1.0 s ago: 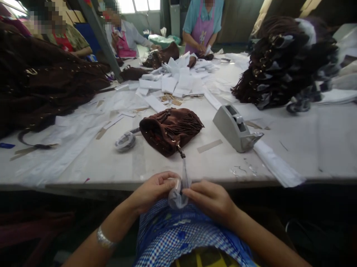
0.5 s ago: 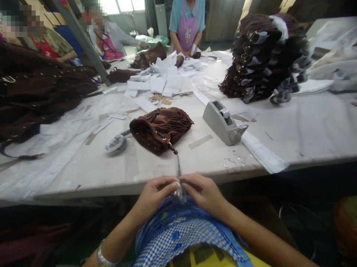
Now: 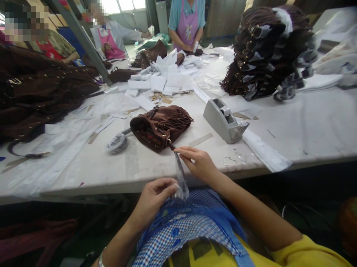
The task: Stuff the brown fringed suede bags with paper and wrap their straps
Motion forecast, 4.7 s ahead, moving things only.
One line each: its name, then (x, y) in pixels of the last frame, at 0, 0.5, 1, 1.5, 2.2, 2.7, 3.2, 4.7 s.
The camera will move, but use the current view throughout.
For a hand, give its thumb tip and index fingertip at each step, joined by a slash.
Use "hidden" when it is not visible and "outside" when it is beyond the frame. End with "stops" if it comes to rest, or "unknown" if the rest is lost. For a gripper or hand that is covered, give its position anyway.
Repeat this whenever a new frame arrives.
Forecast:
paper-wrapped coiled bag strap: (182, 189) (179, 188) (181, 188) (181, 179) (170, 149) (161, 142) (160, 144) (166, 134)
left hand: (178, 187)/(179, 187) (175, 178)/(173, 179) (180, 177)/(178, 177) (182, 166)/(181, 166) (169, 151)/(169, 147) (162, 144)/(161, 140) (162, 148)/(162, 147) (165, 138)/(166, 133)
right hand: (182, 157)/(175, 153) (189, 193)/(180, 184) (192, 191)/(181, 186) (189, 181)/(180, 170) (177, 158)/(173, 146) (173, 147)/(168, 147) (170, 147)/(162, 142) (169, 137)/(172, 134)

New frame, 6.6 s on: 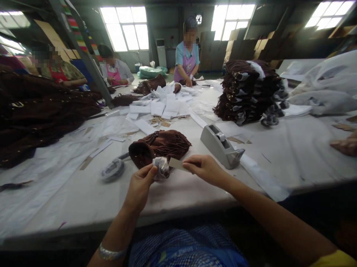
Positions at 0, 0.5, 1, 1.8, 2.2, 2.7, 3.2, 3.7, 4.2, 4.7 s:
paper-wrapped coiled bag strap: (161, 168) (162, 169) (164, 168) (168, 169) (167, 171) (165, 168) (164, 166) (171, 165) (176, 158) (178, 160)
small cardboard strip: (177, 164) (176, 169) (176, 168) hidden hidden hidden hidden hidden (171, 151) (173, 152)
left hand: (157, 167)/(160, 164) (160, 169)/(158, 161) (162, 169)/(160, 163) (166, 171)/(167, 167) (166, 173)/(168, 171) (165, 172)/(165, 168) (163, 167)/(165, 163) (173, 165)/(167, 158) (179, 163)/(162, 147) (178, 163)/(174, 157)
right hand: (185, 166)/(181, 168) (181, 168)/(177, 169) (180, 169)/(177, 168) (176, 171)/(169, 168) (171, 169)/(167, 169) (169, 168)/(168, 167) (167, 164)/(166, 163) (173, 162)/(171, 164) (182, 157)/(176, 159) (183, 159)/(177, 157)

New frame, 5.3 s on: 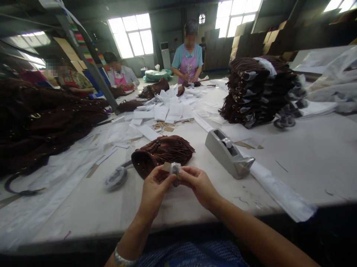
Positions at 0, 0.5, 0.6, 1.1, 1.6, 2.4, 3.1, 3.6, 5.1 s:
paper-wrapped coiled bag strap: (176, 172) (176, 172) (176, 172) (177, 173) (177, 173) (178, 173) (177, 176) (170, 181) (148, 183)
small cardboard strip: (167, 167) (171, 168) (172, 167) (172, 166) (170, 169) (186, 172) (177, 183) (169, 187) hidden
left hand: (176, 175)/(171, 167) (177, 180)/(172, 168) (177, 182)/(172, 168) (180, 180)/(176, 168) (181, 180)/(178, 171) (181, 180)/(178, 169) (176, 181)/(180, 174) (173, 190)/(173, 179) (144, 190)/(146, 183)

